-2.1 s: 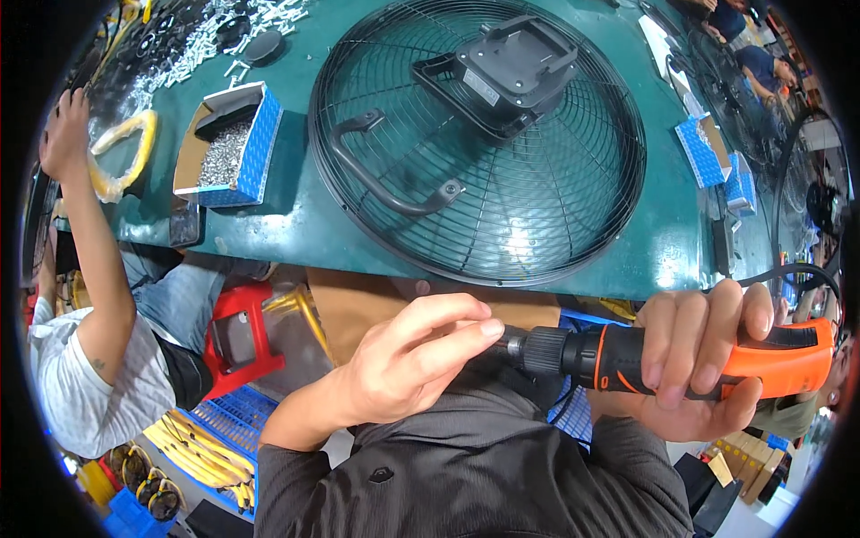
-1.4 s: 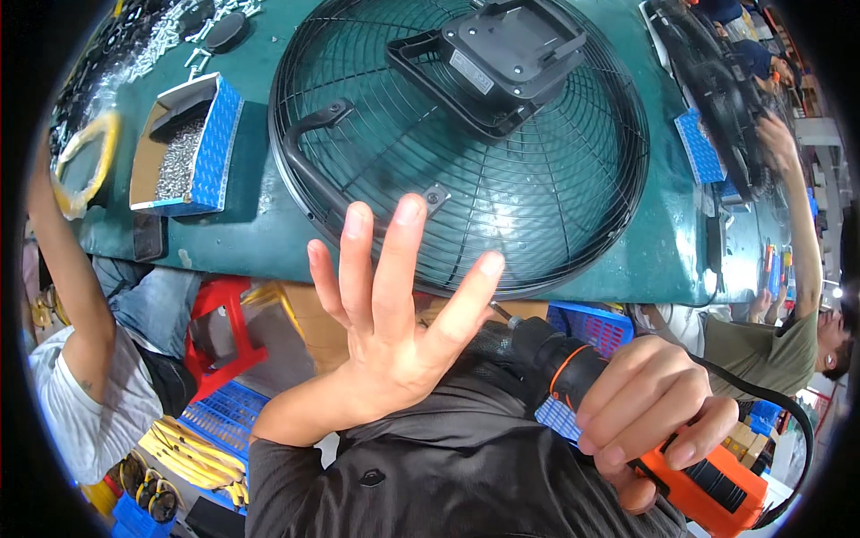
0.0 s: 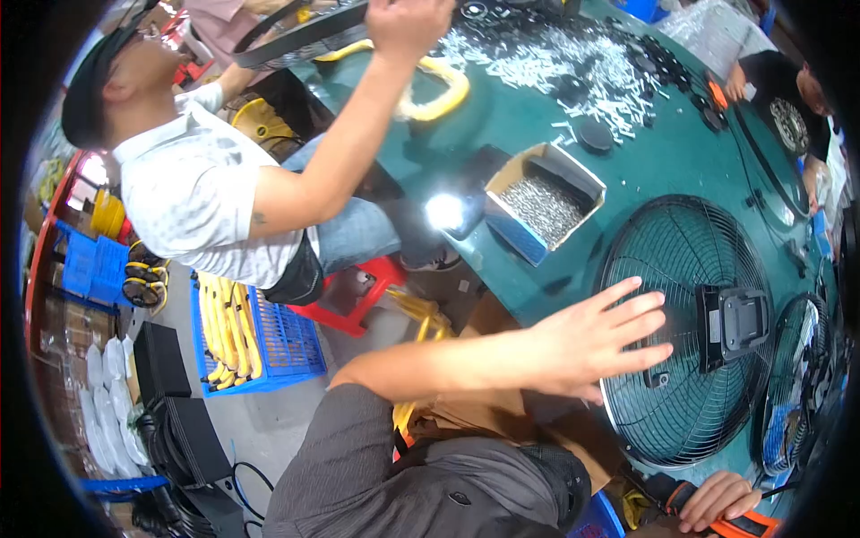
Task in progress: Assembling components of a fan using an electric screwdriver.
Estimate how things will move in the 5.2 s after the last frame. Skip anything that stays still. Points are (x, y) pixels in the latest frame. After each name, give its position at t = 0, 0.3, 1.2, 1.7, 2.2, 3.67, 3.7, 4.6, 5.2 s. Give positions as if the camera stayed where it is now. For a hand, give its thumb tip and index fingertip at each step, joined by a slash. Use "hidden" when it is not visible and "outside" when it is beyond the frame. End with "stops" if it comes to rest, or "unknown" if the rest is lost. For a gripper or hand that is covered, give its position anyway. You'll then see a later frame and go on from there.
orange and black electric screwdriver: (712, 511) (731, 531) (737, 503) (733, 513) (729, 518) (681, 521) (681, 521) (651, 514) (634, 479)
black fan grille with motor mount and handle: (685, 330) (675, 327) (654, 325) (654, 325) (654, 325) (654, 325) (654, 325) (647, 336) (645, 341)
small silver screw: hidden hidden hidden hidden hidden (580, 465) (580, 466) (623, 423) (614, 401)
left hand: (594, 398)/(666, 352) (583, 382)/(633, 336) (527, 213)/(528, 202) (531, 187)/(530, 178) (519, 175)/(530, 165) (570, 465)/(596, 454) (569, 465)/(595, 454) (600, 430)/(619, 387) (579, 415)/(612, 348)
right hand: outside/(734, 509) (736, 531)/(755, 509) (731, 481)/(752, 474) (733, 498)/(755, 484) (737, 517)/(760, 494) outside/(745, 515) outside/(745, 514) outside (598, 531)/(662, 500)

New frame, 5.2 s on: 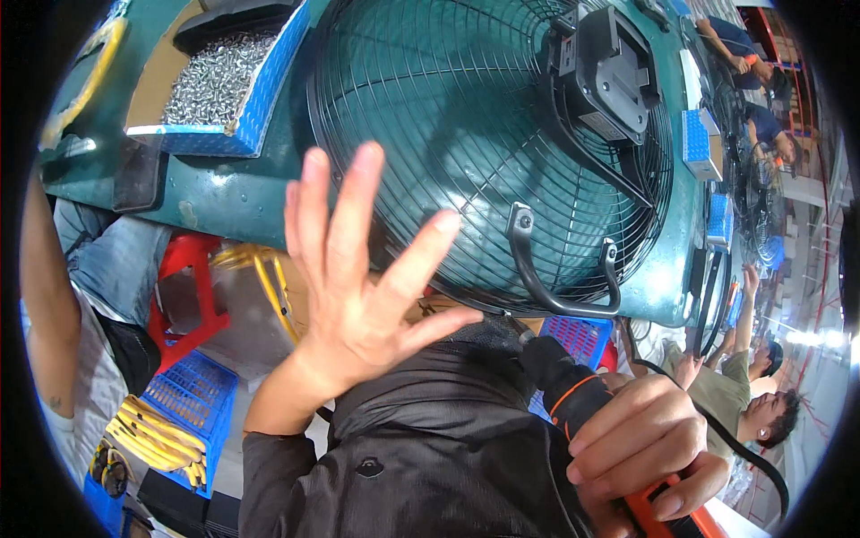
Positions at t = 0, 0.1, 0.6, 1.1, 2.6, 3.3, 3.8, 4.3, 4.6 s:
orange and black electric screwdriver: (611, 444) (605, 442) (621, 429) (638, 415) (711, 234) (722, 337) (722, 328) (701, 403) (694, 404)
black fan grille with motor mount and handle: (494, 145) (493, 146) (502, 147) (510, 144) (540, 135) stops
small silver screw: (507, 313) (501, 310) (484, 305) (486, 307) hidden hidden hidden hidden hidden
left hand: (464, 309)/(451, 211) (454, 305)/(439, 196) (457, 303)/(447, 199) (450, 305)/(450, 202) (397, 306)/(337, 209) (212, 82)/(206, 75) (315, 143)/(321, 129) (532, 388)/(547, 372) (537, 388)/(552, 377)
right hand: (593, 532)/(671, 512) (582, 535)/(673, 514) (570, 517)/(642, 493) (608, 503)/(638, 493) (729, 211)/(715, 201) (712, 328)/(727, 300) (730, 322)/(738, 293) (746, 427)/(759, 384) (738, 428)/(750, 385)

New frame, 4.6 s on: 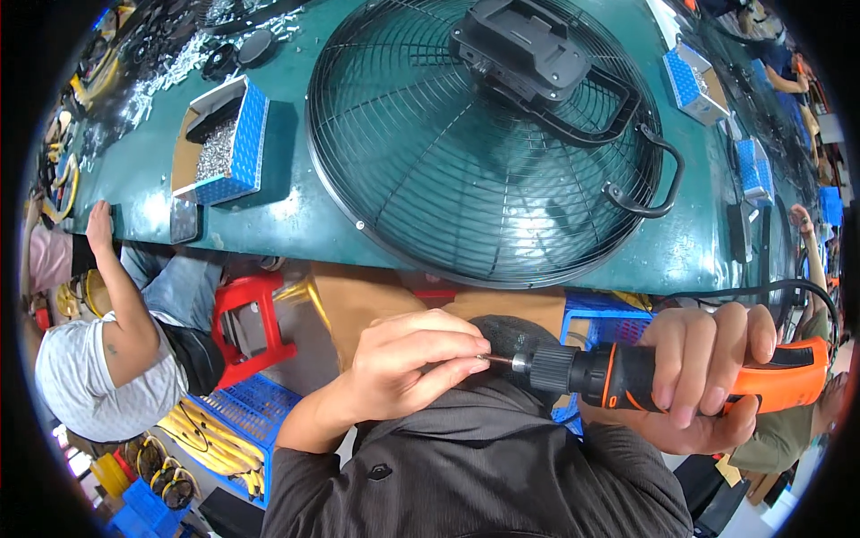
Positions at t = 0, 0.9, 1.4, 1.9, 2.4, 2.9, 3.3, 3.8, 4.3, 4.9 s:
orange and black electric screwdriver: (672, 375) (657, 389) (638, 379) (630, 360) (592, 373) (575, 359) (605, 339) (629, 329) (719, 264) (685, 254)
black fan grille with motor mount and handle: (484, 132) (485, 143) (482, 152) (482, 154) (481, 157) (479, 158) (480, 159) (486, 154) (483, 128) (496, 56)
small silver screw: (481, 356) (541, 275) (526, 270) (521, 260) (513, 261) hidden hidden hidden hidden (760, 137)
left hand: (480, 363)/(482, 345) (539, 286)/(538, 235) (532, 284)/(525, 234) (529, 285)/(521, 228) (525, 281)/(518, 231) (512, 265)/(518, 235) (501, 258)/(515, 233) (513, 275)/(523, 239) (468, 275)/(458, 204) (441, 120)/outside
right hand: (753, 413)/(768, 338) (633, 476)/(698, 434) (631, 481)/(691, 437) (629, 465)/(693, 403) (571, 484)/(638, 443) (546, 461)/(615, 423) (576, 433)/(649, 377) (620, 426)/(636, 375) (752, 254)/(736, 220) (710, 241)/(698, 223)

